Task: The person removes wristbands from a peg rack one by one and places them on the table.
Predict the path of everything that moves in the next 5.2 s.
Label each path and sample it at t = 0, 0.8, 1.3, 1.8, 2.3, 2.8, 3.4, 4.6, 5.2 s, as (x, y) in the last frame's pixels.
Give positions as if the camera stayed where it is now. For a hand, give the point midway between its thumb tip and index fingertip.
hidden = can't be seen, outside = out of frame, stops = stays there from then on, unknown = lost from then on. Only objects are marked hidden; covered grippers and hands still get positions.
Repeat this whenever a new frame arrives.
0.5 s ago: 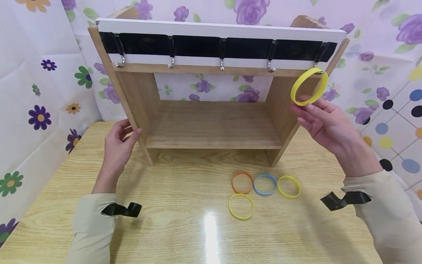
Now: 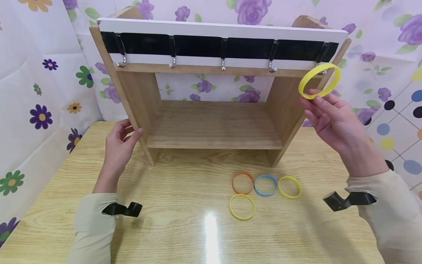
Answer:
yellow wristband: (320, 81) (326, 77) (309, 97) (287, 122) (283, 143) (277, 164) (272, 190) (269, 210) (269, 209)
right hand: (307, 96) (313, 95) (301, 110) (288, 130) (285, 147) (282, 164) (277, 185) (274, 200) (274, 202)

